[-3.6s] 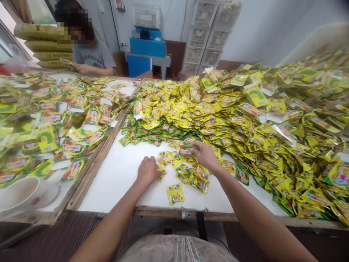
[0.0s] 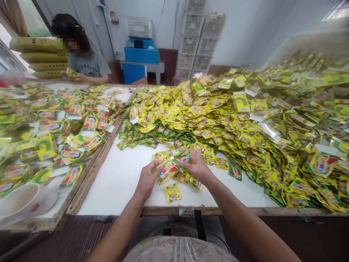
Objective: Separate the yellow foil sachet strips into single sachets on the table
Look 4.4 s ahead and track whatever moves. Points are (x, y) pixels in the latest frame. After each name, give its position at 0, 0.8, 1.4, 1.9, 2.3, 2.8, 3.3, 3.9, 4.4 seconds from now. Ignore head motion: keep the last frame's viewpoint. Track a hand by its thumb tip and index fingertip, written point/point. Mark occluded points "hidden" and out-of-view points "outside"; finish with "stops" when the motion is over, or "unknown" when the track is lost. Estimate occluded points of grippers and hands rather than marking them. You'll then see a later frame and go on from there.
small yellow-green carton with white flap: (242, 102) (242, 102) (242, 102) (237, 101) (162, 147) (147, 165) (142, 175) (134, 179) (134, 179)
green foil sachet: hidden hidden hidden hidden hidden (178, 144) (173, 151) (162, 152) (175, 151)

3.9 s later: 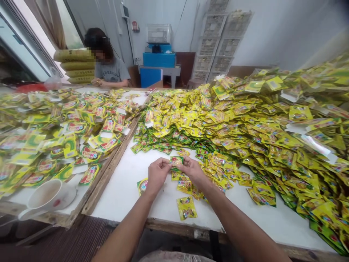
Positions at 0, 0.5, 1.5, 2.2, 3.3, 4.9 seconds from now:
small yellow-green carton with white flap: (143, 186) (143, 186) (143, 186) (166, 180) (172, 177) (174, 175)
green foil sachet: (177, 161) (191, 160) (186, 162) (186, 162) (190, 161) (185, 166)
left hand: (174, 164)/(170, 166) (168, 167)/(162, 164) (183, 162)/(176, 162) (170, 174)/(165, 174) (175, 170)/(171, 169) (177, 168)/(175, 166)
right hand: (176, 164)/(177, 160) (189, 162)/(197, 166) (186, 165)/(186, 161) (186, 164)/(186, 163) (188, 163)/(191, 162) (187, 165)/(185, 160)

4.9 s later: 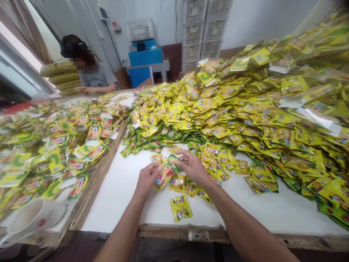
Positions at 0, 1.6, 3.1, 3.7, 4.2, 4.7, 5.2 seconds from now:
small yellow-green carton with white flap: (136, 118) (133, 107) (141, 152) (151, 160) (156, 163) (155, 166) (154, 167)
green foil sachet: hidden hidden (168, 139) (181, 153) (180, 150) (176, 158) (170, 160)
left hand: (164, 167)/(164, 165) (141, 116)/(139, 115) (147, 149)/(149, 150) (157, 156)/(155, 156) (162, 159)/(160, 158) (162, 161)/(162, 159) (163, 162)/(164, 160)
right hand: (175, 162)/(174, 156) (177, 160)/(176, 160) (170, 142)/(170, 141) (180, 152)/(181, 152) (180, 148)/(182, 146) (174, 157)/(176, 154) (169, 157)/(171, 156)

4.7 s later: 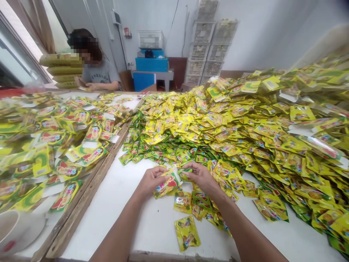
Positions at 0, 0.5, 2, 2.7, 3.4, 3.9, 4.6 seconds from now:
small yellow-green carton with white flap: (167, 183) (166, 185) (165, 182) (168, 183) (166, 187) (146, 161) (122, 132)
yellow foil sachet: hidden hidden hidden hidden hidden (185, 137) (182, 169)
left hand: (171, 176)/(168, 173) (171, 178)/(171, 173) (167, 173)/(168, 166) (171, 178)/(170, 172) (172, 173)/(172, 169) (92, 118)/(70, 112) (180, 168)/(177, 163)
right hand: (183, 172)/(183, 169) (178, 172)/(178, 171) (188, 165)/(180, 161) (180, 174)/(181, 161) (170, 179)/(173, 162) (189, 142)/(187, 140) (187, 164)/(185, 163)

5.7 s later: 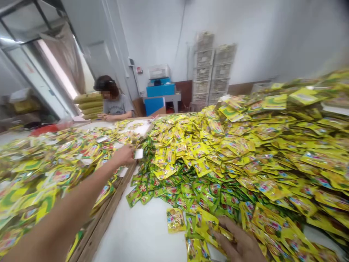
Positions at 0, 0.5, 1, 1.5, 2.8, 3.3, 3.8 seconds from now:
small yellow-green carton with white flap: (133, 154) (127, 163) (119, 176) (119, 176) hidden hidden hidden
small yellow-green carton with white flap: hidden hidden hidden hidden outside (218, 244) outside
yellow foil sachet: hidden (217, 213) (231, 224) (231, 220) hidden hidden (240, 240)
green foil sachet: hidden hidden (204, 193) (208, 217) hidden hidden hidden
left hand: (133, 158)/(134, 152) (157, 140)/(151, 142) (206, 194)/(193, 195) (213, 225)/(200, 215) unknown

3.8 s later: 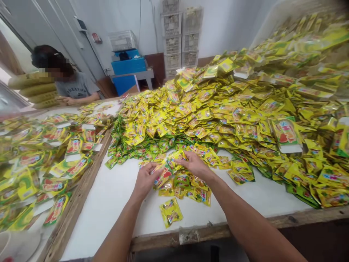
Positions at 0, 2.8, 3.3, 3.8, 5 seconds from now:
small yellow-green carton with white flap: (162, 175) (164, 173) (165, 176) (155, 170) (157, 171)
left hand: (164, 169)/(162, 168) (160, 175)/(157, 171) (159, 174)/(156, 173) (152, 170)/(148, 169) (155, 171)/(153, 165)
right hand: (174, 160)/(179, 162) (182, 159)/(183, 156) (176, 167)/(178, 166) (178, 159)/(169, 155) (165, 161)/(172, 159)

